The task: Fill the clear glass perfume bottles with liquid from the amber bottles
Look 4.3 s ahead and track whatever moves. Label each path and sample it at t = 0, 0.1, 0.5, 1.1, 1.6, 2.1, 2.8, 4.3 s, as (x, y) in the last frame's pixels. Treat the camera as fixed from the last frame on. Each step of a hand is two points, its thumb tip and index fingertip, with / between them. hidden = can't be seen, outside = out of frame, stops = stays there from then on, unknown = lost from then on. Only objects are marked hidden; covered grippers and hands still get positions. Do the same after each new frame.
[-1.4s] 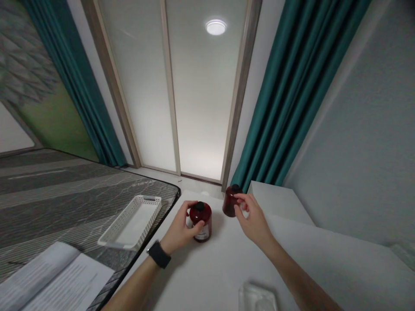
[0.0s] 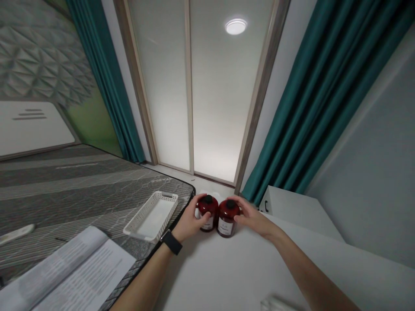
amber bottle with black cap: (207, 213) (208, 211) (207, 211) (205, 197) (205, 190) stops
amber bottle with black cap: (228, 218) (227, 218) (227, 218) (223, 201) (222, 193) stops
left hand: (210, 213)/(207, 196) (209, 210)/(203, 191) (198, 229)/(199, 204) (203, 213)/(203, 198) (204, 205)/(203, 192) (204, 205)/(202, 192) (202, 206)/(199, 192) (215, 225)/(217, 218)
right hand: (233, 217)/(228, 199) (233, 216)/(229, 197) (231, 239)/(230, 210) (224, 217)/(223, 202) (223, 208)/(222, 195) (223, 208)/(222, 195) (226, 210)/(225, 191) (240, 227)/(234, 216)

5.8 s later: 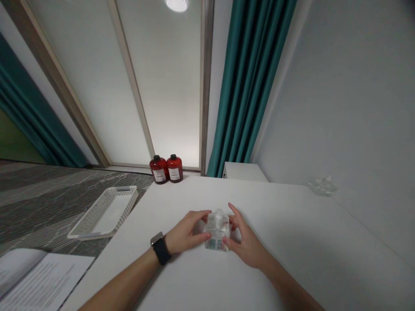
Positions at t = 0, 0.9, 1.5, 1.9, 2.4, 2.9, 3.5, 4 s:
clear square glass perfume bottle: (217, 231) (216, 225) (231, 216) (249, 206) (269, 200) (288, 194) (298, 187) (297, 187)
left hand: (209, 236)/(211, 213) (209, 236)/(209, 211) (226, 226)/(227, 208) (247, 214)/(247, 198) (268, 206)/(267, 193) (287, 199)/(286, 187) (299, 190)/(294, 178) (295, 194)/(292, 176)
right hand: (224, 239)/(228, 205) (228, 236)/(226, 213) (244, 227)/(240, 199) (264, 216)/(260, 192) (297, 207)/(294, 191) (319, 207)/(318, 196) (324, 207)/(325, 199) (324, 206)/(323, 199)

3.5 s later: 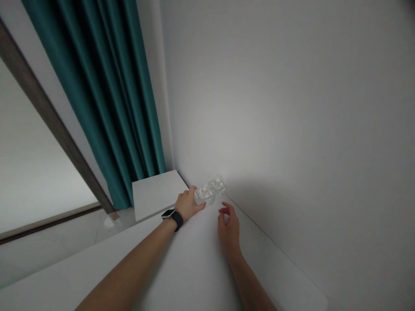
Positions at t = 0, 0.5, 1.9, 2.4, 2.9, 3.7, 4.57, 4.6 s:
left hand: (204, 203)/(198, 190) (203, 206)/(197, 186) (200, 212)/(197, 192) (184, 235)/(188, 222) (128, 283)/(136, 266) unknown
right hand: (223, 214)/(222, 204) (222, 215)/(221, 205) (224, 214)/(222, 205) (224, 218)/(221, 211) (212, 230)/(210, 222) outside unknown

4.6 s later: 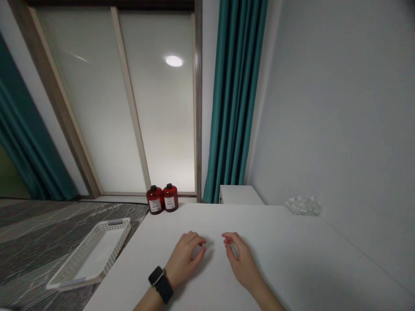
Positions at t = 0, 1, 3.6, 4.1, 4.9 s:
left hand: (203, 248)/(207, 247) (204, 249)/(204, 253) outside outside (152, 274)/(166, 271)

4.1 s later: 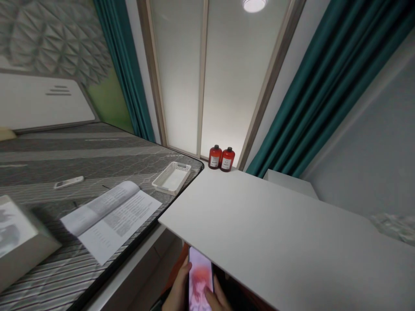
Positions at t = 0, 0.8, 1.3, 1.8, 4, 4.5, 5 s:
smartphone: (200, 283) (235, 228) (253, 216) (251, 217) hidden hidden hidden
left hand: (191, 261)/(199, 250) (227, 197)/(233, 201) (247, 198)/(254, 185) (248, 194)/(253, 184) (213, 262)/(212, 268) unknown

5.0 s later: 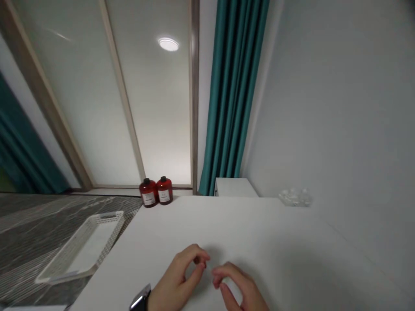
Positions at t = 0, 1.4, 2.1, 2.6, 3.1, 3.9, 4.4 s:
clear square glass perfume bottle: (289, 198) (266, 203) (194, 231) (201, 239) (199, 239) (205, 240) (204, 240)
clear square glass perfume bottle: (303, 199) (278, 204) (219, 221) (239, 215) stops
left hand: (205, 259)/(209, 263) (263, 215)/(260, 201) (190, 242)/(191, 221) (198, 250)/(195, 230) (199, 235)/(203, 217) (198, 238)/(190, 208) (194, 240)/(193, 209)

